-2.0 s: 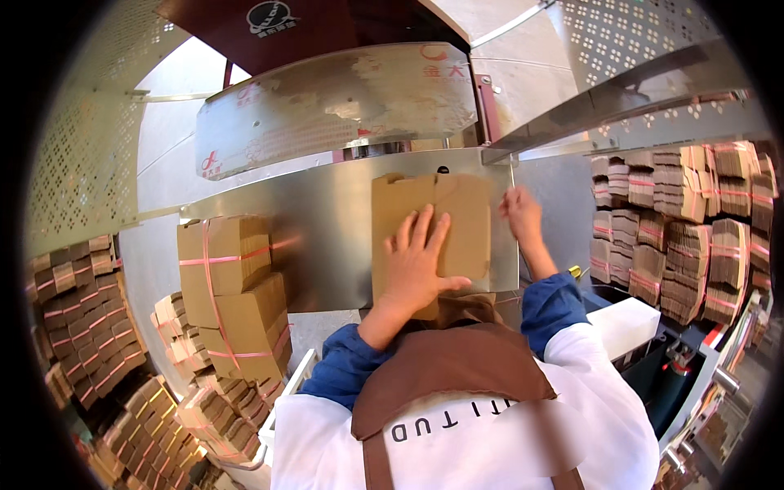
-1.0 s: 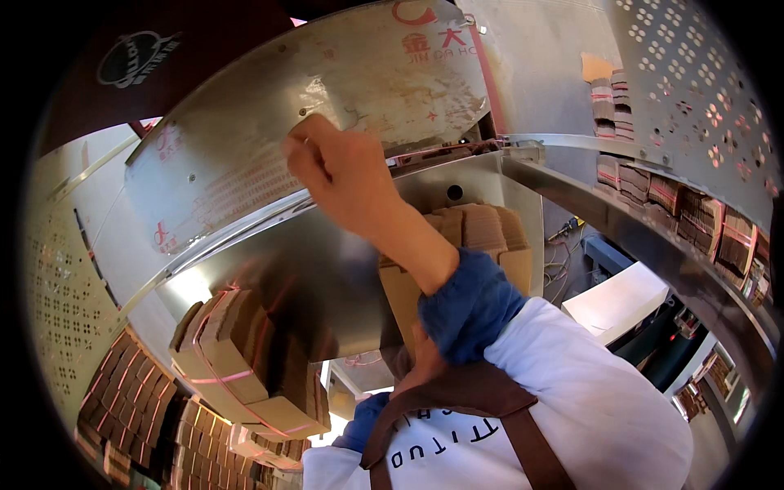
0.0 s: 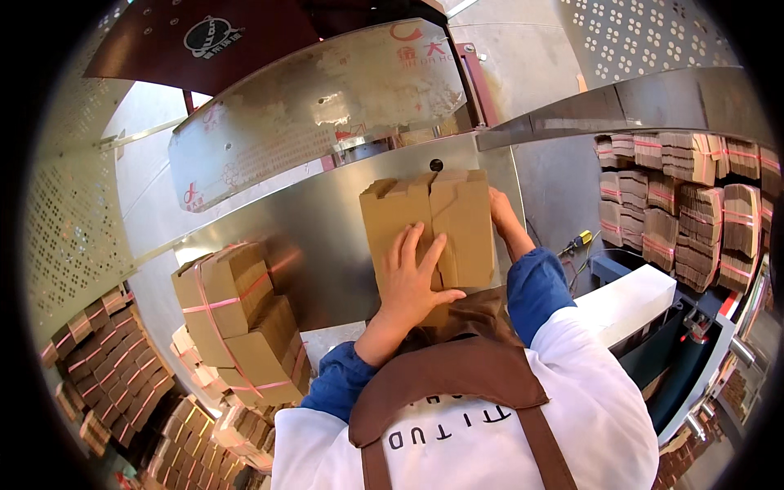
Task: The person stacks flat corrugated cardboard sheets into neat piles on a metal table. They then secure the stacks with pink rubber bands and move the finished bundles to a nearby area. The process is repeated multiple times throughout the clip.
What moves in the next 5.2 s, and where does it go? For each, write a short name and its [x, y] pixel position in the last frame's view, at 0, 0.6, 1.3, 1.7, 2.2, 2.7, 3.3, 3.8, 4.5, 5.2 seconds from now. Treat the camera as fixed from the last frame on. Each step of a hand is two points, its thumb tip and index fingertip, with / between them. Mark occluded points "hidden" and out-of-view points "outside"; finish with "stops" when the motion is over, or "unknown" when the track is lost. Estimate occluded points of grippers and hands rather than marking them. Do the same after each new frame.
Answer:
stack of flat brown cardboard sheets: [431, 235] [292, 288] [295, 276] [367, 316] [373, 308] [423, 193] [441, 185] [435, 170] [430, 135] [422, 132]
left hand: [459, 293]/[443, 238] [347, 299]/[308, 255] [349, 293]/[329, 265] [360, 290]/[363, 278] [366, 291]/[368, 279] [405, 232]/[372, 188] [419, 225]/[392, 198] [416, 211]/[389, 186] [407, 180]/[372, 156] [415, 178]/[376, 150]
right hand: [481, 182]/[472, 192] [412, 212]/[419, 200] [420, 197]/[412, 191] [436, 208]/[447, 231] [435, 241]/[438, 226] [475, 214]/[477, 162] [471, 222]/[494, 196] [473, 212]/[493, 190] [465, 183]/[485, 163] [471, 184]/[487, 164]

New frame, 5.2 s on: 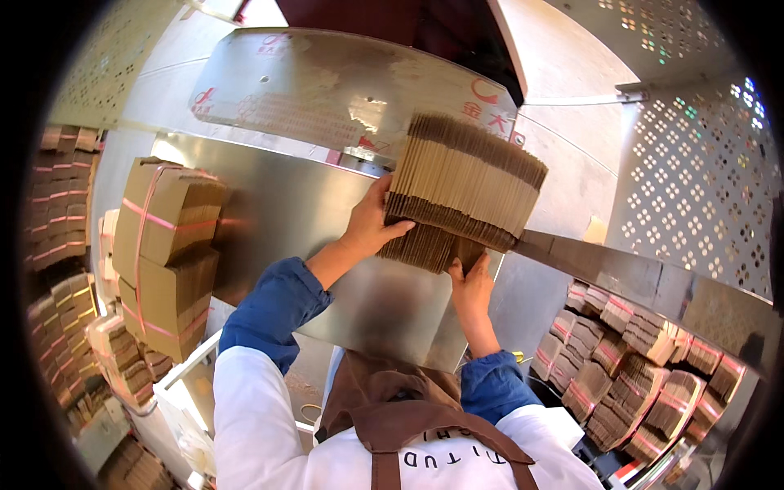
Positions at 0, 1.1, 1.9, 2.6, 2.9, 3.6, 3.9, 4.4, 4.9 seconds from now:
stack of flat brown cardboard sheets: [459, 192] [462, 186] [469, 184] [447, 212] [310, 286] [248, 283] [248, 283] hidden hidden
left hand: [411, 225]/[392, 177] [417, 225]/[401, 175] [421, 222]/[406, 173] [413, 238]/[395, 193] [336, 291]/[301, 260] [323, 359]/[308, 362] [336, 361]/[333, 363] [351, 416]/[354, 418] [402, 369]/[407, 370]
right hand: [455, 261]/[479, 252] [456, 262]/[480, 253] [454, 260]/[479, 248] [457, 267]/[479, 258] [384, 299]/[412, 270] [414, 273]/[418, 271] [375, 252]/[381, 245] [269, 332]/[274, 321] [258, 354]/[261, 345]

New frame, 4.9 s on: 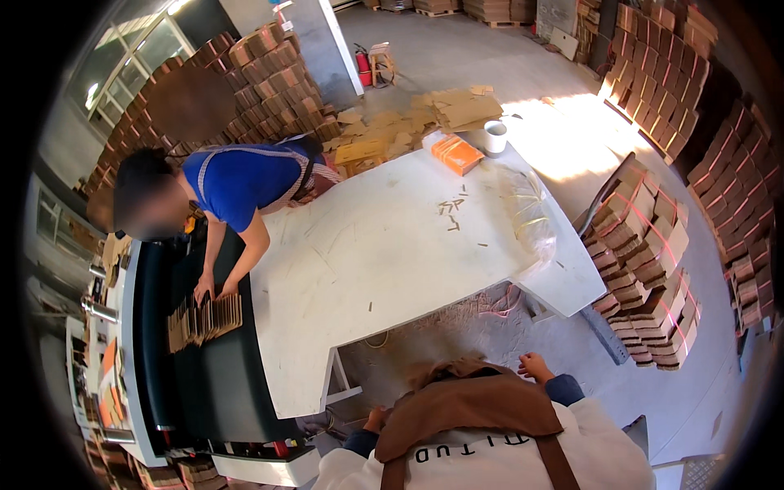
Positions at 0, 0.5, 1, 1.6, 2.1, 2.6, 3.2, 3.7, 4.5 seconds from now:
left hand: [396, 410]/[390, 406] [355, 422]/[381, 408] [473, 351]/[523, 303] [481, 301]/[500, 259] [475, 357]/[480, 316] [419, 345]/[424, 341] [401, 402]/[408, 405] [391, 402]/[396, 404] [403, 387]/[409, 390]
right hand: [519, 357]/[519, 360] [534, 349]/[535, 357] [529, 350]/[531, 359] [532, 352]/[533, 361] [531, 351]/[533, 360] [542, 347]/[545, 352] [517, 323]/[523, 326] [509, 326]/[515, 325] [525, 324]/[527, 321]

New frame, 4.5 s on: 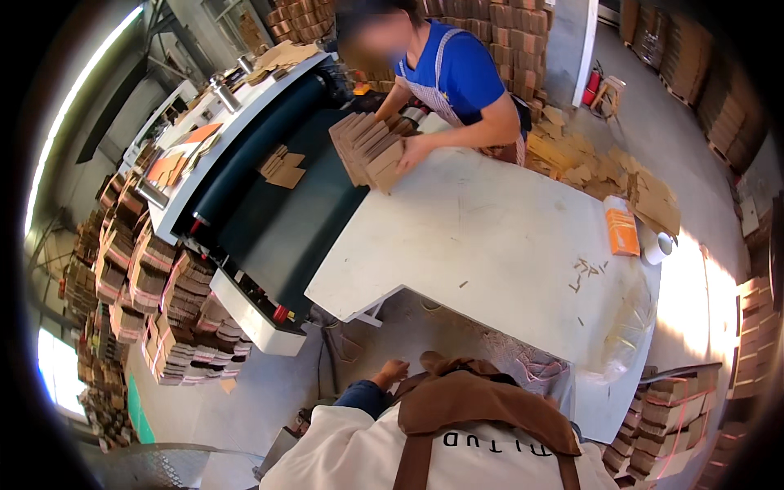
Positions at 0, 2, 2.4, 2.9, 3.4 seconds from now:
left hand: [411, 360]/[413, 365] [369, 214]/[371, 218] [314, 221]/[319, 226] [312, 205]/[317, 207] [313, 197]/[315, 205]
right hand: [533, 400]/[536, 399] [515, 275]/[514, 278] [504, 314]/[504, 321] [488, 298]/[492, 305] [450, 281]/[453, 283]

